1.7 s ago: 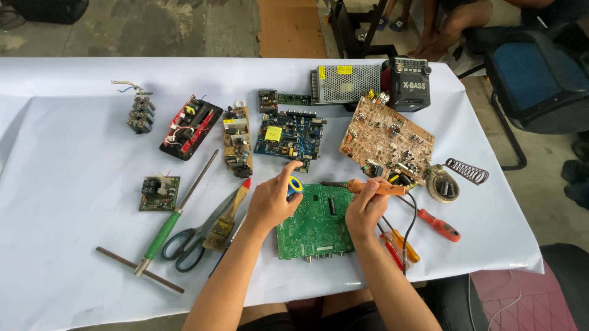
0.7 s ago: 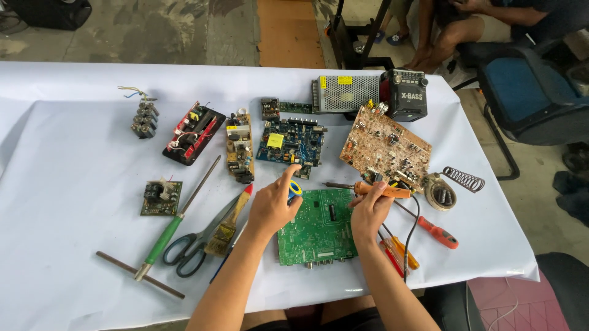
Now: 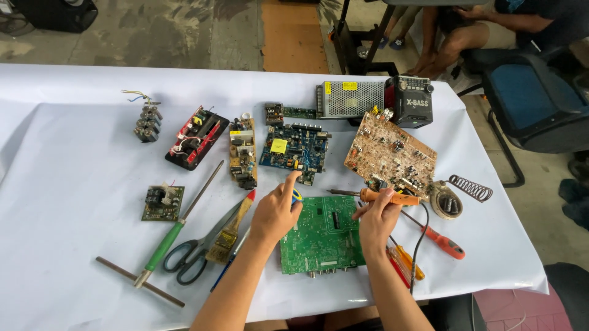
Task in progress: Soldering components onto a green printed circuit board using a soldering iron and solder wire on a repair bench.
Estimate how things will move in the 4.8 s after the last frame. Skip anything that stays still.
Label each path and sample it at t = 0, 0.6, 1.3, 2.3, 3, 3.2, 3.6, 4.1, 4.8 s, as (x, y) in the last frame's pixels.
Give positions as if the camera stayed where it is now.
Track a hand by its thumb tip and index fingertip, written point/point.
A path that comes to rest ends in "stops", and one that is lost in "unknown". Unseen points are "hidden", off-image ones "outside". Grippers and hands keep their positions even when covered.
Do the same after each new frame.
orange-handled soldering iron: (373, 196) (371, 197) (369, 195) (365, 178) (358, 185) stops
left hand: (295, 204)/(301, 175) (293, 201)/(296, 175) (294, 201)/(298, 177) (293, 205)/(302, 184) (292, 213)/(300, 192) (291, 215)/(300, 196) stops
right hand: (392, 189)/(379, 190) (386, 191)/(376, 191) (384, 192)/(373, 191) (390, 168)/(372, 169) (380, 174)/(362, 177) (377, 173)/(360, 178) (375, 173)/(358, 180) stops

